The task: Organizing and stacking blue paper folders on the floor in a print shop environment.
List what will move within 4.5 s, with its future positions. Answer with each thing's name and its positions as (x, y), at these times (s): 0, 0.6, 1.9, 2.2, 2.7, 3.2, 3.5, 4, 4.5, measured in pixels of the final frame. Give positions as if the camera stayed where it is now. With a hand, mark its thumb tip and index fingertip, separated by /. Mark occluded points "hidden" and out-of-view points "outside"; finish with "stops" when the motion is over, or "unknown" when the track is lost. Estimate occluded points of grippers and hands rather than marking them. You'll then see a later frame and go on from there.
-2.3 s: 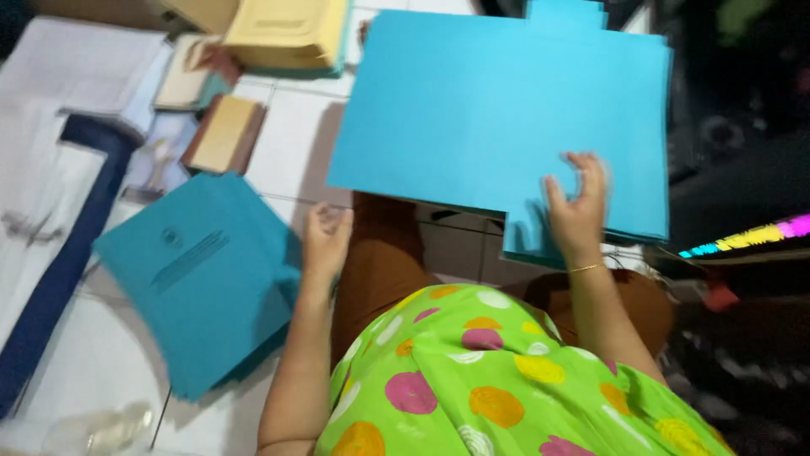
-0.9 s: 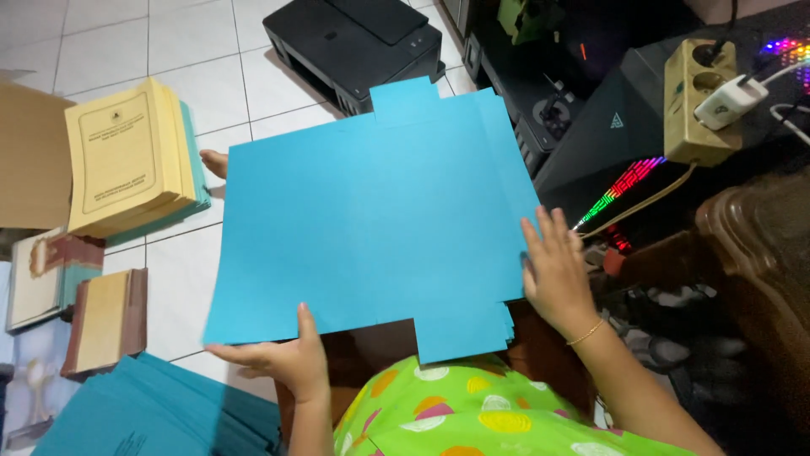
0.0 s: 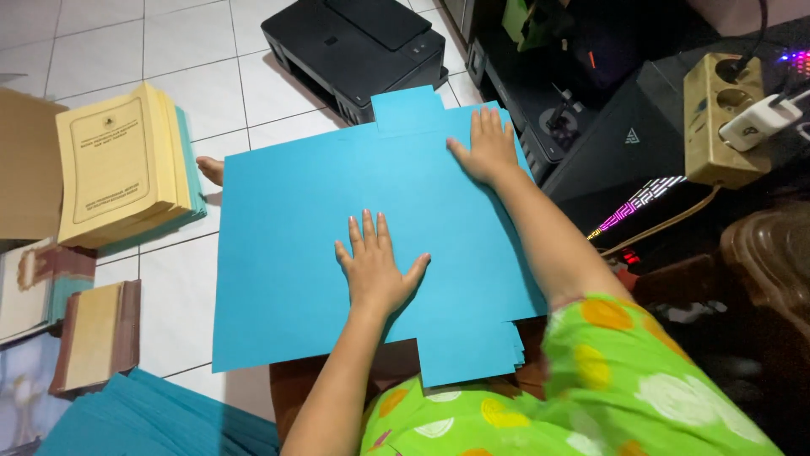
blue paper folder: (373, 234) (382, 240) (377, 249) (360, 253) (355, 244) stops
left hand: (428, 257)/(380, 219) (421, 250)/(379, 217) (390, 255)/(343, 228) (392, 257)/(349, 227) (389, 255)/(346, 227) (400, 218)/(359, 196) (386, 169)/(353, 147) (417, 236)/(382, 197) (392, 130)/(370, 130)
right hand: (447, 141)/(476, 114) (503, 294)/(517, 258) (502, 285)/(545, 234) (461, 284)/(480, 245) (430, 147)/(463, 124) (461, 292)/(489, 248) stops

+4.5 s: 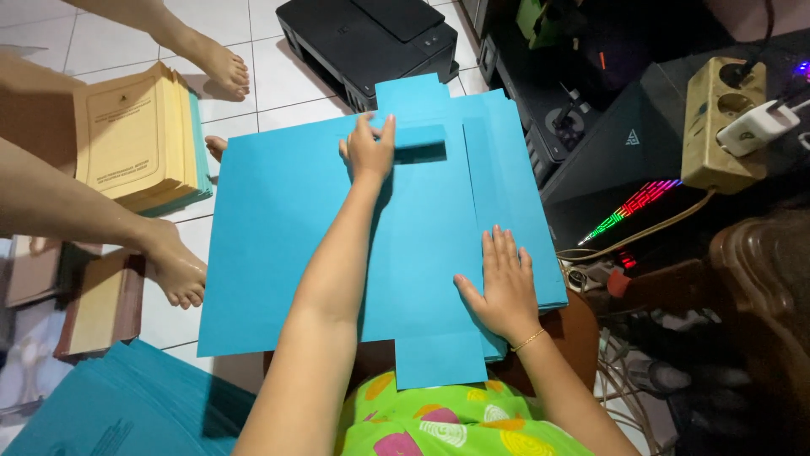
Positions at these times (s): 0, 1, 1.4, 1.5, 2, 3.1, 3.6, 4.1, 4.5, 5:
blue paper folder: (352, 234) (356, 232) (354, 230) (352, 226) (352, 231) (362, 236) (382, 260) (429, 235) (421, 232) (422, 232)
left hand: (394, 118)/(374, 117) (399, 219)/(368, 190) (393, 261)/(364, 228) (390, 259)/(362, 226) (388, 257)/(363, 226) (230, 307)/(217, 315) (166, 325)/(261, 281) (440, 277)/(425, 236) (439, 277)/(424, 237) (415, 259)/(379, 224)
right hand: (456, 276)/(485, 233) (456, 273)/(486, 232) (480, 285)/(480, 253) (491, 322)/(486, 275) (464, 299)/(485, 258) (443, 282)/(474, 237) (468, 265)/(485, 233) (514, 228)/(510, 221) (389, 176)/(406, 145) (432, 173)/(450, 147)

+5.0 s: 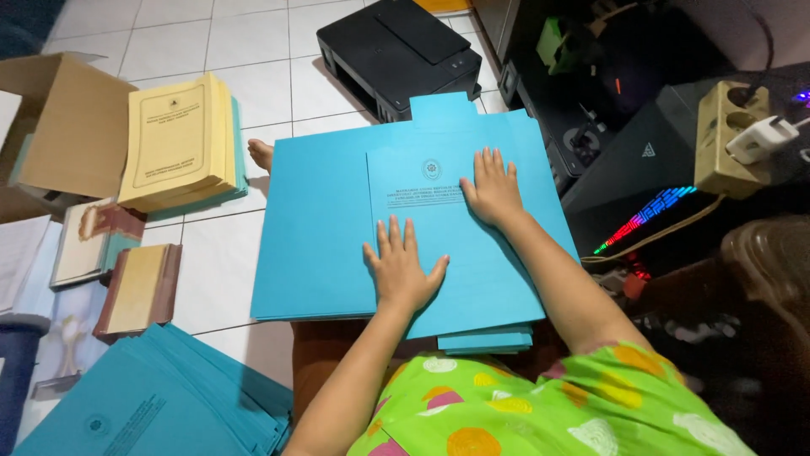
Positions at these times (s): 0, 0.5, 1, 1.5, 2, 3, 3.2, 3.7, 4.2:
left hand: (444, 259)/(410, 224) (424, 250)/(406, 221) (424, 251)/(405, 220) (418, 247)/(393, 218) (437, 157)/(416, 134) (474, 231)/(474, 196) (450, 173)/(439, 145) (430, 264)/(395, 235) (478, 230)/(480, 197)
right hand: (461, 180)/(478, 156) (441, 320)/(451, 282) (436, 162)/(446, 139) (474, 271)/(485, 240) (484, 274)/(490, 242) (484, 274)/(490, 243) (482, 273)/(487, 243) (484, 276)/(491, 244) (487, 279)/(493, 248)

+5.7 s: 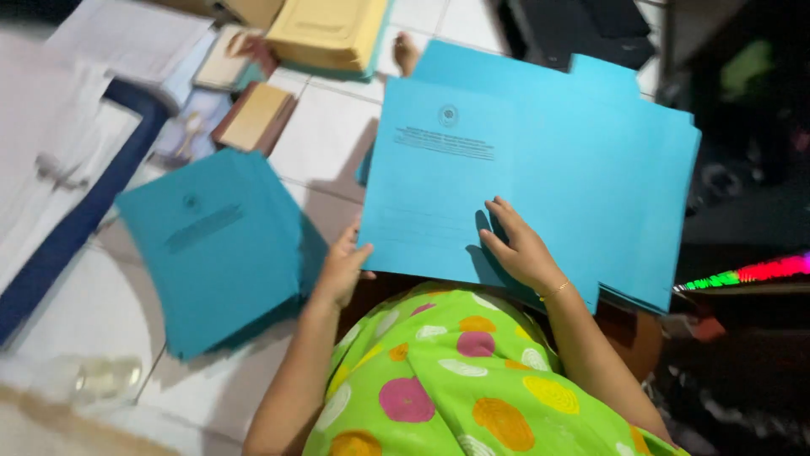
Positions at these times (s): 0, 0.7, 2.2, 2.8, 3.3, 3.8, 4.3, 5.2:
blue paper folder: (440, 184) (183, 256) (286, 182) stops
blue paper folder: (570, 171) (570, 171) (498, 176) (494, 170) (498, 172) (508, 170) (486, 178) (473, 179)
left hand: (369, 247)/(362, 222) (169, 339)/(151, 328) (536, 205)/(523, 164) (538, 201)/(522, 157) (558, 152)/(535, 112) (554, 171)/(538, 131) (529, 210)/(512, 164) (526, 214)/(511, 167)
right hand: (481, 234)/(487, 203) (256, 275)/(270, 270) (582, 206)/(629, 201) (606, 177)/(648, 174) (575, 248)/(626, 239) (588, 248)/(636, 237) (603, 248)/(661, 243) (601, 126)/(634, 128)

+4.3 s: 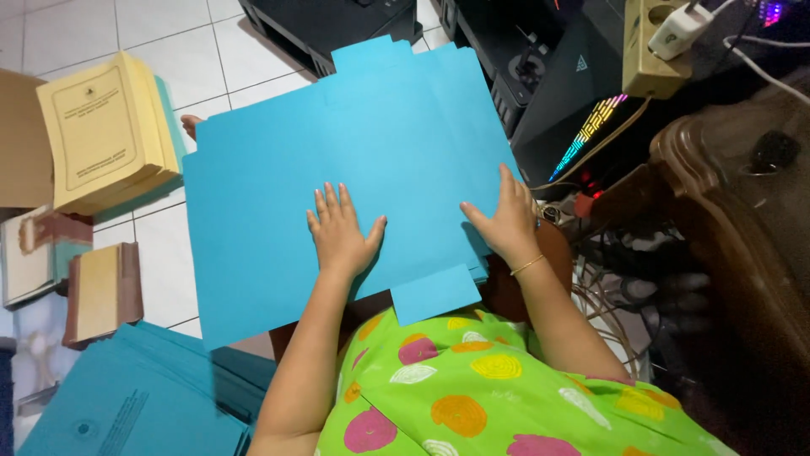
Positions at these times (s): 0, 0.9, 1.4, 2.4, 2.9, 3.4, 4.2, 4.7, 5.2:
blue paper folder: (344, 200) (332, 201) (325, 208) (321, 209) (317, 169) (318, 171) (316, 172) (322, 173) (322, 206)
left hand: (383, 218)/(342, 188) (384, 222)/(344, 190) (380, 218)/(337, 192) (370, 238)/(337, 207) (361, 186)/(328, 162) (361, 187)/(329, 162) (360, 190)/(330, 164) (348, 197)/(330, 171) (358, 232)/(335, 206)
right hand: (463, 204)/(503, 165) (391, 100)/(422, 79) (435, 234)/(464, 197) (446, 224)/(461, 193) (448, 267)/(454, 196) (438, 251)/(454, 192) (421, 207)/(443, 176) (360, 222)/(365, 186) (410, 250)/(435, 180)

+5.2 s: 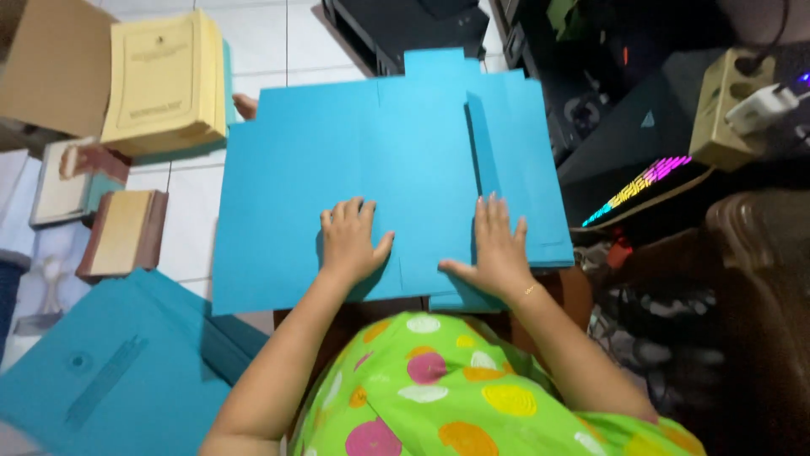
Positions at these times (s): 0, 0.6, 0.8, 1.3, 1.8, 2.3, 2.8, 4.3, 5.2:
blue paper folder: (361, 203) (358, 208) (358, 212) (356, 209) (359, 214) (364, 210) (401, 208) (430, 199) (432, 199)
left hand: (389, 236)/(372, 205) (398, 82)/(363, 79) (390, 107)/(379, 107) (460, 126)/(452, 99) (396, 156)/(361, 138) (206, 279)/(210, 290) (301, 215)/(322, 182) (426, 223)/(404, 186) (409, 214)/(405, 184)
right hand: (440, 265)/(479, 201) (437, 271)/(472, 212) (438, 271)/(473, 214) (438, 270)/(472, 211) (436, 269)/(469, 212) (442, 270)/(473, 211) (470, 225)/(482, 200) (466, 253)/(487, 221) (444, 118)/(468, 96)

